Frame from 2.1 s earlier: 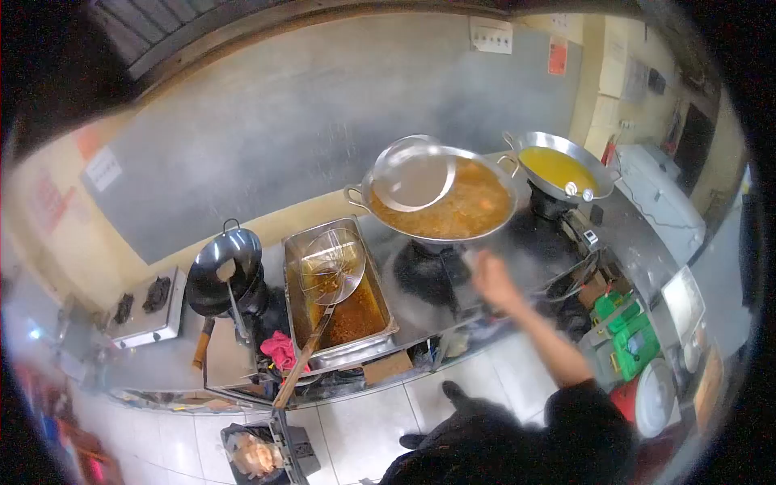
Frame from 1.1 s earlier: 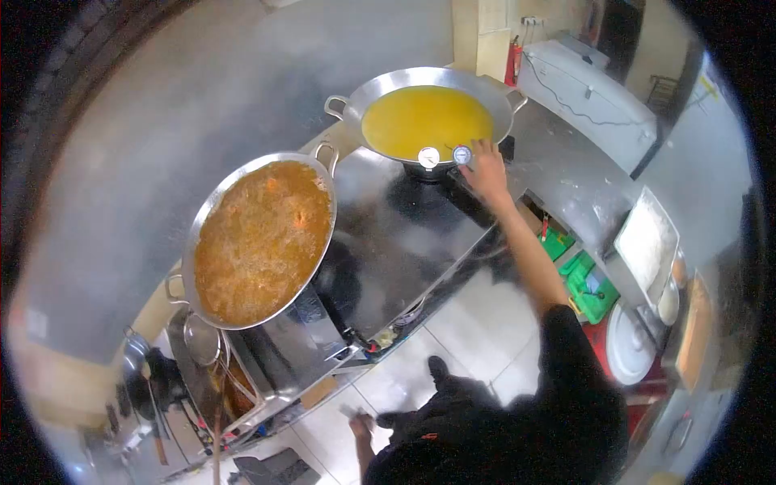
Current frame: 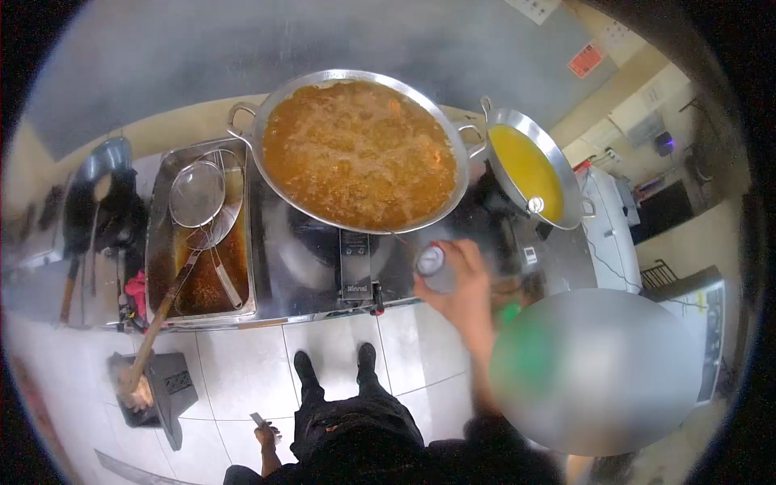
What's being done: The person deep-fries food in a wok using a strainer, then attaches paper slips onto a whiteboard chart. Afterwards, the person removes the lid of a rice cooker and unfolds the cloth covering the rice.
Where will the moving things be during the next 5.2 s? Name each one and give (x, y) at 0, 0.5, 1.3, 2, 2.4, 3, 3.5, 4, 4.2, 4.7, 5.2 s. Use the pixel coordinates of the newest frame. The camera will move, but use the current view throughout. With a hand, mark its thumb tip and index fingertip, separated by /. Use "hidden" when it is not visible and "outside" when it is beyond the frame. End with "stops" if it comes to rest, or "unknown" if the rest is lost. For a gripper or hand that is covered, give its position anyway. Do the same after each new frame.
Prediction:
dial probe thermometer: (429, 259) (398, 235) (368, 194) hidden hidden hidden hidden hidden hidden hidden hidden
bunch of printed paper slips: (261, 423) (231, 401) (340, 388) outside hidden hidden hidden hidden hidden hidden hidden
left hand: (263, 415)/(271, 418) (235, 395)/(242, 398) (340, 399)/(337, 392) outside unknown
right hand: (425, 274)/(441, 242) (375, 242)/(394, 217) (311, 484)/(315, 484) outside unknown

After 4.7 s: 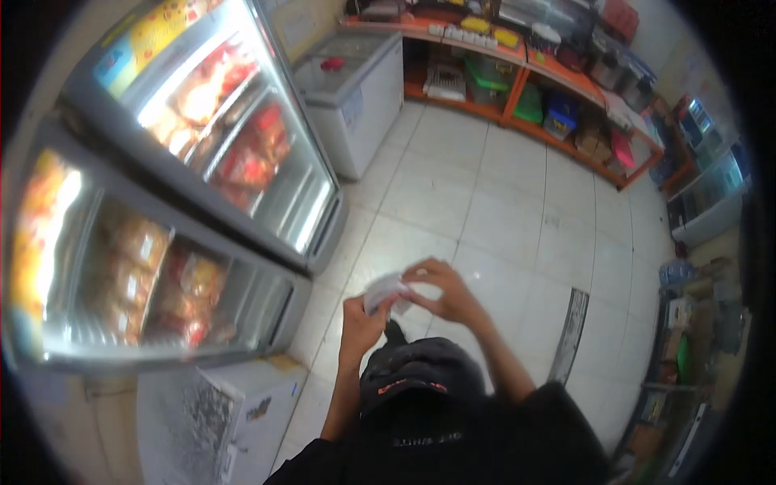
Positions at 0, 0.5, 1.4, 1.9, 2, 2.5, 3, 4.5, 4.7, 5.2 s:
bunch of printed paper slips: (387, 292) (371, 125) (324, 28) (326, 5) (327, 3) (331, 9) (333, 9) outside outside outside
small white printed label: hidden hidden hidden (322, 9) outside outside stops
left hand: (396, 295)/(389, 289) (378, 121)/(378, 127) (317, 23)/(318, 21) (322, 4)/(321, 6) (323, 1)/(323, 4) (329, 7)/(326, 11) (330, 7)/(328, 11) outside outside outside
right hand: (408, 291)/(408, 280) (428, 117)/(427, 120) (329, 28)/(327, 31) (326, 9)/(326, 11) outside outside outside outside outside outside

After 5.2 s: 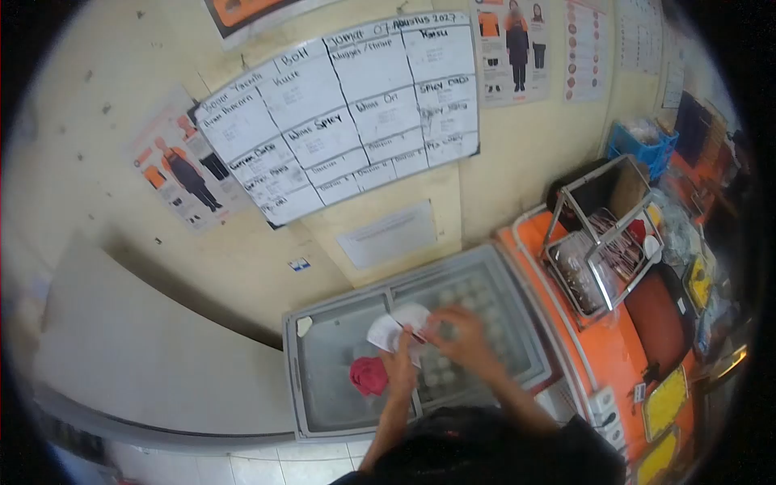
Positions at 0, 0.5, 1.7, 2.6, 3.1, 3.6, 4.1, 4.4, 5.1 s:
bunch of printed paper slips: (399, 329) (396, 344) (385, 361) (338, 387) (364, 416) (343, 418) (325, 408) (318, 384) (319, 379)
small white printed label: hidden hidden hidden (390, 391) (395, 394) (392, 395) (371, 355) (275, 147) (262, 108)
left hand: (406, 327)/(403, 320) (407, 342)/(407, 342) (380, 357)/(378, 354) (331, 384)/(342, 374) (367, 417)/(367, 412) (341, 422)/(346, 416) (326, 404)/(328, 398) (315, 382)/(320, 379) (318, 378)/(319, 369)
right hand: (428, 328)/(435, 317) (419, 349)/(423, 334) (426, 337)/(426, 332) (431, 325)/(429, 324) (402, 391)/(401, 380) (402, 395)/(402, 385) (386, 359)/(393, 348) (327, 139)/(346, 123) (300, 94)/(313, 77)

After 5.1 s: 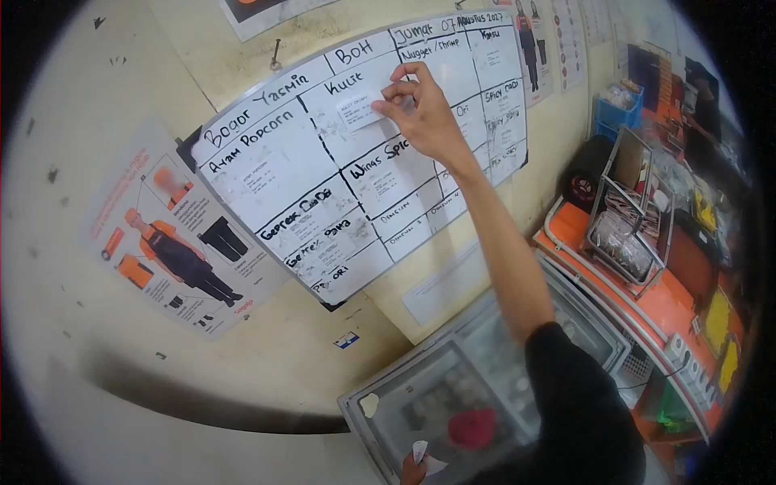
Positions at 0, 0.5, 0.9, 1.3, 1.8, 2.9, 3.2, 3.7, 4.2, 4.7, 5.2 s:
bunch of printed paper slips: (424, 457) (427, 458) (426, 456) (425, 457) (425, 456) (405, 455) (389, 456) (386, 479) (403, 481) outside (403, 480)
left hand: (426, 457)/(418, 447) (427, 457)/(417, 449) (426, 457)/(417, 449) (428, 458)/(417, 451) (429, 459)/(420, 447) (408, 448)/(409, 446) (393, 454)/(393, 452) (396, 472)/(391, 464) (401, 478)/(396, 470) (413, 483)/(417, 478) outside
right hand: (376, 104)/(394, 77) (374, 103)/(396, 80) (371, 100)/(395, 80) (370, 100)/(392, 81) (374, 95)/(411, 77) (343, 175)/(361, 117) (383, 399)/(379, 351) (448, 462)/(447, 454) (404, 464)/(400, 446) (421, 482)/(408, 470) (423, 484)/(421, 461)

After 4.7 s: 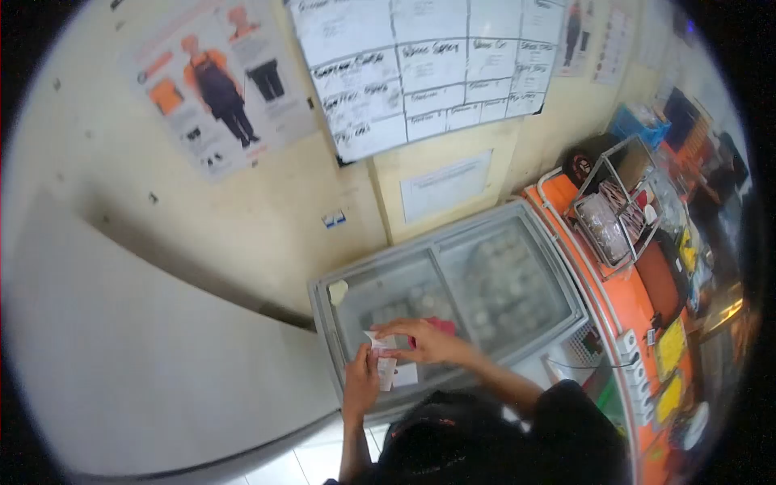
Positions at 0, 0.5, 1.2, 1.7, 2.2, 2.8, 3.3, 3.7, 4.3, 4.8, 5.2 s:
bunch of printed paper slips: (383, 359) (374, 341) (392, 380) (394, 369) (402, 372) (409, 381) (379, 395) (405, 331) (330, 94) (291, 95) (290, 90)
small white printed label: hidden hidden hidden hidden hidden hidden (433, 280) (403, 269) (355, 37) (346, 26) (342, 25)
left hand: (382, 349)/(385, 347) (359, 344)/(363, 348) (388, 367)/(383, 361) (387, 364)/(383, 358) (399, 360)/(398, 356) (407, 366)/(407, 356) (378, 356)/(388, 341) (393, 277)/(391, 280) (342, 34)/(332, 43) (336, 25)/(325, 35) (334, 22)/(322, 33)
right hand: (390, 349)/(381, 331) (393, 350)/(395, 323) (395, 368)/(389, 358) (399, 360)/(394, 351) (410, 356)/(406, 352) (416, 358)/(413, 353) (447, 299)/(448, 288) (427, 270)/(431, 255) (370, 32)/(374, 33) (359, 17)/(365, 17) (357, 15)/(365, 16)

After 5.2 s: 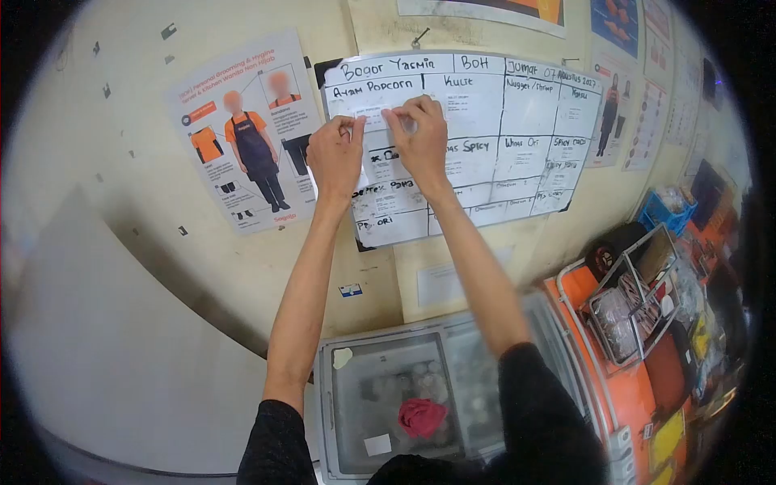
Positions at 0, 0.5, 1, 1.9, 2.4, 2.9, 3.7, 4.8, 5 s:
bunch of printed paper slips: (315, 182) (337, 185) (337, 255) (365, 357) (367, 359) (371, 380) (382, 399) (366, 332) (353, 292)
left hand: (364, 117)/(353, 125) (329, 130)/(313, 142) (294, 236)/(292, 232) (364, 371)/(337, 347) (375, 379)/(364, 363) (366, 377)/(365, 368) (385, 398)/(383, 389) (373, 338)/(366, 339) (362, 286)/(353, 287)
right hand: (387, 111)/(396, 113) (379, 109)/(410, 93) (345, 257)/(371, 220) (365, 354)/(375, 324) (368, 348)/(393, 322) (374, 373)/(368, 365) (390, 390)/(386, 384) (396, 337)/(397, 330) (384, 284)/(387, 280)

